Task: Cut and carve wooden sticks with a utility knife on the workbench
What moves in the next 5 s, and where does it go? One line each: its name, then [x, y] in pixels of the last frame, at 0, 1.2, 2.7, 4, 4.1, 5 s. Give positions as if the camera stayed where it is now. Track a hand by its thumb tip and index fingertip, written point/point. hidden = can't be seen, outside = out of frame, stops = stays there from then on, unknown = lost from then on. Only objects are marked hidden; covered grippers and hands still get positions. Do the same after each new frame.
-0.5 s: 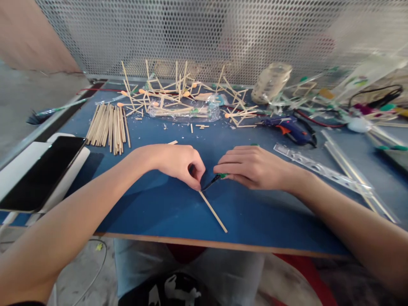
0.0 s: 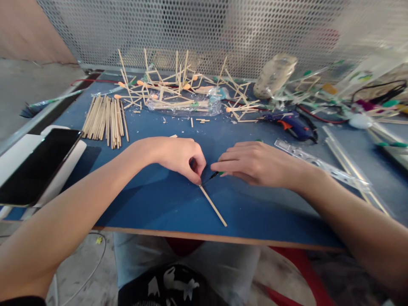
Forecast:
left hand: [200, 183]/[195, 182] [200, 184]/[195, 182] [200, 184]/[195, 182] [215, 167]/[200, 179] [220, 154]/[203, 175] [207, 176]/[201, 176]

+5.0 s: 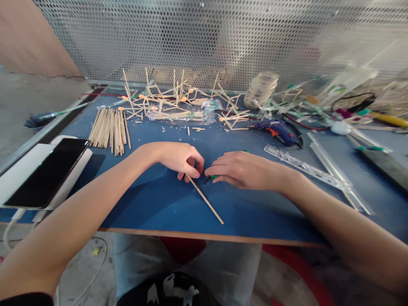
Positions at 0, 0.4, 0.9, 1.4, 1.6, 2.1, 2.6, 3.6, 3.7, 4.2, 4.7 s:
left hand: [203, 178]/[198, 179] [203, 183]/[194, 181] [211, 151]/[199, 177] [198, 187]/[192, 183] stops

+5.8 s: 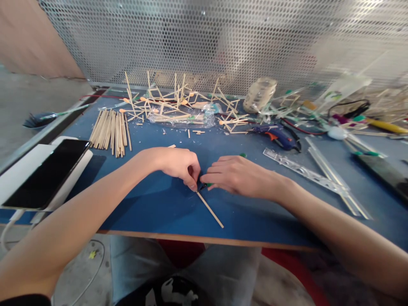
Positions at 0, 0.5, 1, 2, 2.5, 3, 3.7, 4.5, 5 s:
green utility knife: [212, 182] [215, 180] [217, 175] [211, 185] [217, 180] [219, 176] [214, 181] [219, 175] [213, 182]

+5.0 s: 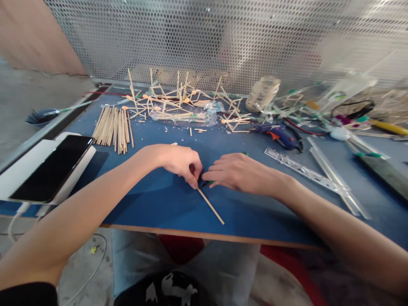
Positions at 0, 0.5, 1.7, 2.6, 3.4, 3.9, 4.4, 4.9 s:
thin wooden stick: [201, 193] [201, 195] [202, 193] [202, 193] [210, 159] [217, 146] stops
green utility knife: [214, 180] [210, 184] [217, 178] [222, 171] [232, 149] [238, 150] [239, 153] [236, 153]
left hand: [196, 189]/[193, 185] [196, 189]/[192, 185] [197, 189]/[192, 185] [197, 189]/[193, 185] [205, 156]/[199, 155] [210, 148]/[207, 146] [212, 153]/[210, 152] [213, 152]/[213, 151]
right hand: [213, 184]/[209, 182] [214, 180]/[209, 183] [214, 182]/[210, 182] [217, 179]/[214, 178] [228, 148]/[223, 143] [223, 148]/[219, 148] [223, 154]/[219, 154] [224, 153]/[217, 152]

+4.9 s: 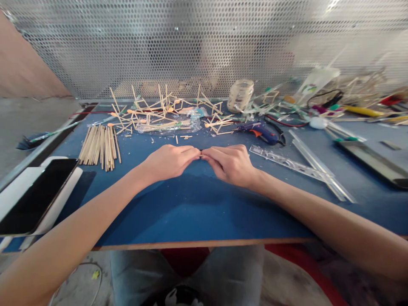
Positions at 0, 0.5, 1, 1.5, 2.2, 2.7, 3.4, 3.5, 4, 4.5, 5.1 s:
thin wooden stick: [201, 155] [197, 154] [178, 155] [184, 197] [188, 198] [187, 197] [187, 196] [187, 196] [186, 199] [189, 198] [192, 196]
green utility knife: [220, 156] [219, 156] [218, 156] [234, 151] [212, 173] [212, 174] [207, 176] [208, 175] [209, 180] [208, 182] [217, 173]
left hand: [196, 159]/[197, 157] [193, 153]/[189, 154] [171, 152]/[170, 154] [176, 189]/[173, 190] [182, 192]/[179, 193] [183, 192]/[179, 192] [184, 192]/[178, 192] [183, 192]/[177, 192] [187, 198]/[177, 194] [187, 194]/[190, 192] [188, 191]/[191, 193]
right hand: [206, 158]/[201, 158] [203, 156]/[197, 156] [221, 163]/[219, 158] [227, 158]/[230, 157] [197, 177]/[215, 174] [197, 175]/[218, 175] [193, 180]/[214, 176] [193, 181]/[214, 177] [195, 186]/[216, 182] [194, 188]/[209, 182] [204, 176]/[224, 175]

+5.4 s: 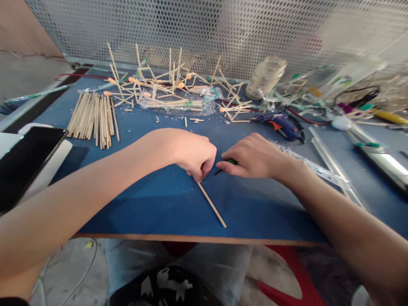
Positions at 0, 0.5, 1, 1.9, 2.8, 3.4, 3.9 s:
green utility knife: [231, 162] [230, 164] [228, 167] [230, 165] [227, 169] [222, 176] [220, 177]
right hand: [216, 164]/[235, 167] [215, 165]/[236, 169] [213, 168]/[236, 169] [215, 164]/[236, 168] [213, 180]/[231, 169] [220, 182]/[224, 175] [218, 182]/[217, 172]

